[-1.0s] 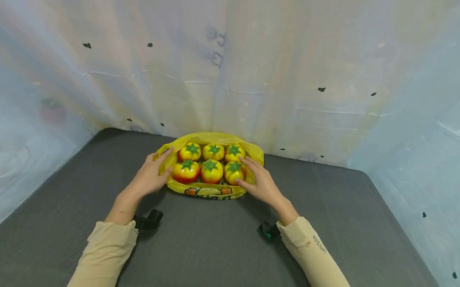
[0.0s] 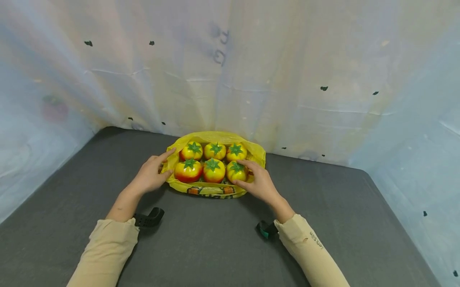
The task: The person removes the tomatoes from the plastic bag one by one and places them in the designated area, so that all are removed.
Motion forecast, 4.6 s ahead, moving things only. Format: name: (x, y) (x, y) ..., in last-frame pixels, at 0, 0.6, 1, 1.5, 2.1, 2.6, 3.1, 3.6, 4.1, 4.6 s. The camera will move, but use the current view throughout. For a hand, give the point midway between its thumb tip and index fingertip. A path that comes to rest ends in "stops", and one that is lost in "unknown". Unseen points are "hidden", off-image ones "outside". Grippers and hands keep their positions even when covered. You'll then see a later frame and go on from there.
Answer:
yellow-red tomato: (236, 171) (240, 169) (247, 166) (256, 163) (271, 161) (277, 158) (279, 156) (279, 160) stops
right hand: (233, 172) (238, 169) (246, 166) (255, 164) (269, 160) (275, 158) (278, 156) stops

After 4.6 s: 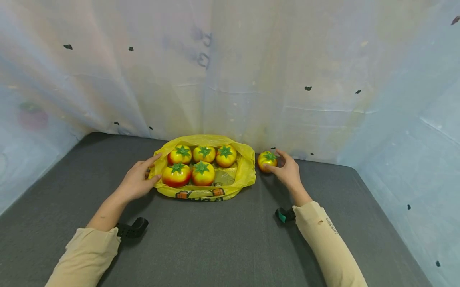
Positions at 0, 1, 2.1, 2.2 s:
right hand: (268, 158) (234, 149) (222, 154) (222, 154)

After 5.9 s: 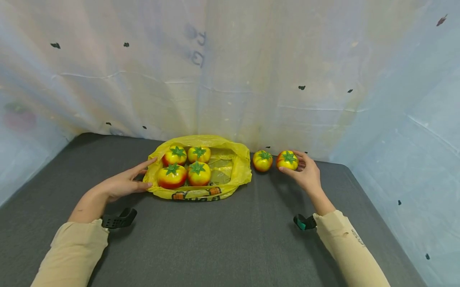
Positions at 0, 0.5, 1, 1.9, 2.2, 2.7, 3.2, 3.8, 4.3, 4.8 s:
right hand: (284, 160) (287, 163) (288, 162) (289, 162) (289, 158) (273, 150) (255, 151) (236, 154) (222, 158) (209, 163)

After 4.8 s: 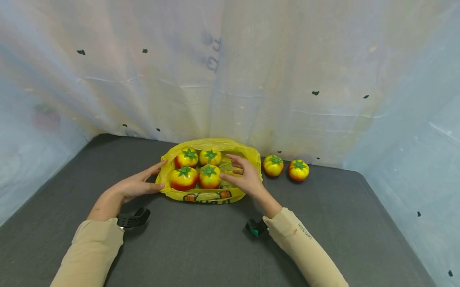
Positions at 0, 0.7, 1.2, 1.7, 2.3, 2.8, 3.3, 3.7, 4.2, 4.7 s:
yellow-red tomato: (209, 176) (209, 176) (209, 176) (209, 177) (218, 173) (229, 171) (238, 171) (247, 172) (259, 172) (274, 168)
right hand: (220, 165) (207, 171) (204, 173) (204, 176) (213, 172) (225, 170) (235, 170) (244, 171) (257, 170) (271, 168)

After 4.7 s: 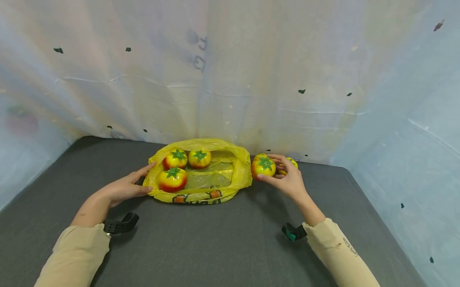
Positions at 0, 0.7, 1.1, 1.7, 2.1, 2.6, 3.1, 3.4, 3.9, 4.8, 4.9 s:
yellow-red tomato: (263, 167) (287, 165) (297, 163) (310, 163) (312, 164) (313, 168) (312, 172) stops
right hand: (261, 166) (285, 162) (296, 159) (310, 158) (312, 159) (313, 163) (312, 168) (312, 168) (313, 164) (293, 154) (290, 154)

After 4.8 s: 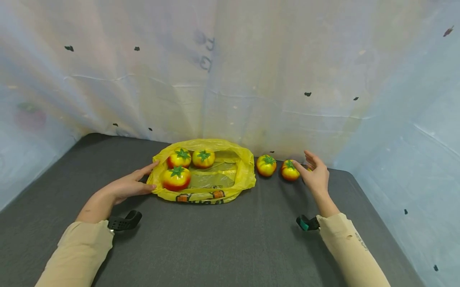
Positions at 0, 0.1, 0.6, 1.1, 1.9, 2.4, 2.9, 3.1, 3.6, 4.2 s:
right hand: (297, 156) (293, 157) (278, 156) (262, 156) (234, 155) (220, 155) (211, 157) (208, 157) (202, 155) (201, 156)

